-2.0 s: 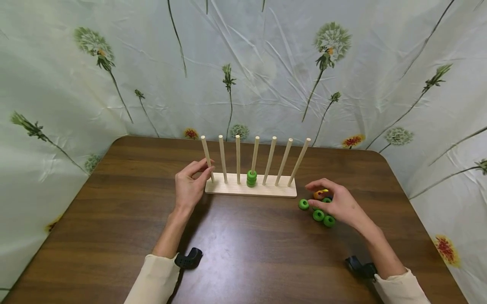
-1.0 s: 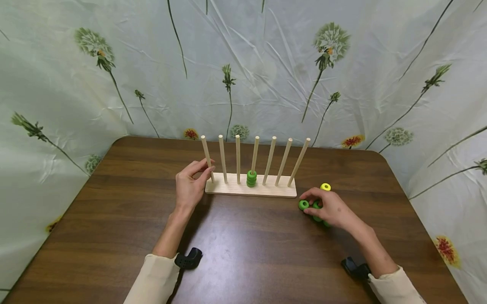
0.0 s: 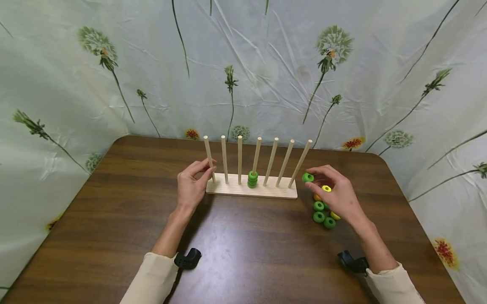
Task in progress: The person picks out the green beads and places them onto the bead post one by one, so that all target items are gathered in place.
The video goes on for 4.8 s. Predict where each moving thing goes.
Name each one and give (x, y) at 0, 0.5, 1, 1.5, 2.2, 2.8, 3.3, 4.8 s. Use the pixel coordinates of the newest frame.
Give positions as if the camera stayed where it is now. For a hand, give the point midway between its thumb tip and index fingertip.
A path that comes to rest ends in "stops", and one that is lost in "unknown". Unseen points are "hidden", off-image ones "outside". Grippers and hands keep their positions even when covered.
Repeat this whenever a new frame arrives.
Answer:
green wooden bead: (307, 178) (305, 170) (298, 160) (291, 153) (281, 144) (271, 140) (263, 138) (254, 171)
right hand: (306, 180) (303, 171) (298, 163) (290, 155) (279, 146) (269, 143) (261, 139) (282, 157)

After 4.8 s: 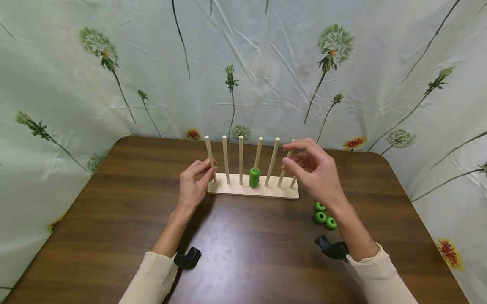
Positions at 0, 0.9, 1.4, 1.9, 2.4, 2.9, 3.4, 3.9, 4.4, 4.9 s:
green wooden bead: (329, 204) (329, 204) (329, 204) (329, 204) (330, 203) (328, 195) (329, 183) (325, 172) (321, 158) (325, 143)
right hand: (282, 157) (312, 188) (324, 198) (326, 204) (326, 204) (328, 193) (326, 182) (322, 172) (319, 158) (325, 143)

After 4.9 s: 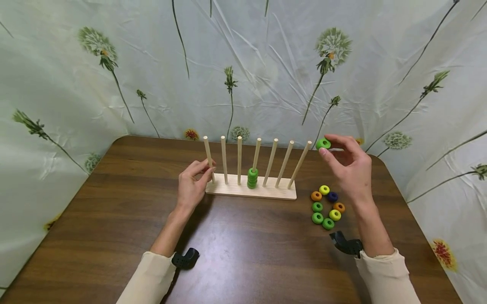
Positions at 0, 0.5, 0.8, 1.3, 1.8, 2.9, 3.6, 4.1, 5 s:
green wooden bead: (323, 144) (316, 141) (305, 141) (295, 136) (283, 132) (261, 138) (255, 168) stops
right hand: (323, 144) (315, 141) (305, 141) (294, 136) (281, 132) (259, 139) (270, 141) (297, 139) (318, 177)

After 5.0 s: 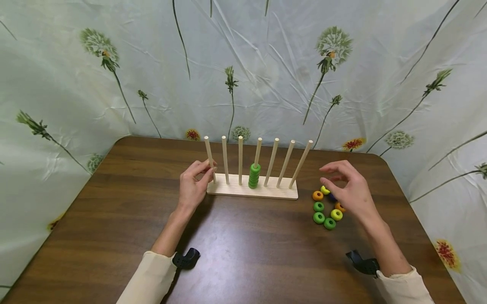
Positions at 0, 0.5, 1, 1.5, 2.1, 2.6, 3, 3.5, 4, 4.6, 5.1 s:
green wooden bead: (319, 207) (319, 207) (319, 207) (319, 206) (319, 197) (323, 181) (326, 167) (325, 152) (312, 144) (295, 141) (280, 135)
right hand: (319, 176) (320, 198) (319, 206) (318, 208) (317, 198) (320, 182) (323, 167) (325, 153) (311, 144) (294, 141) (278, 136)

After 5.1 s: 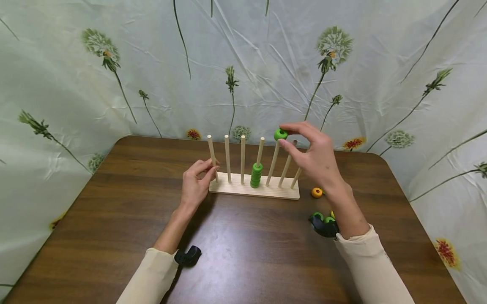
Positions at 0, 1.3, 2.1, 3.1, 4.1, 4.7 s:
green wooden bead: (281, 134) (262, 141) (258, 163) stops
right hand: (278, 135) (259, 141) (278, 141) (300, 172) (310, 208) (313, 216)

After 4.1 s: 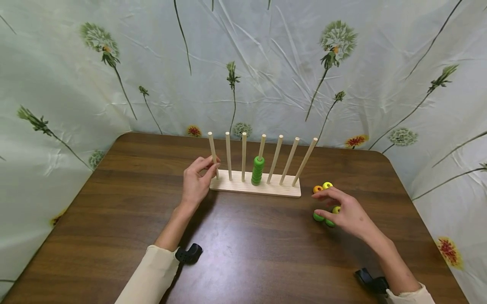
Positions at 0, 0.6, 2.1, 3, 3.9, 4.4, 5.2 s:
green wooden bead: (318, 216) (319, 216) (317, 170) (310, 149) (283, 134) (270, 136) (260, 156)
right hand: (312, 206) (315, 215) (315, 171) (310, 151) (283, 136) (268, 138) (269, 136)

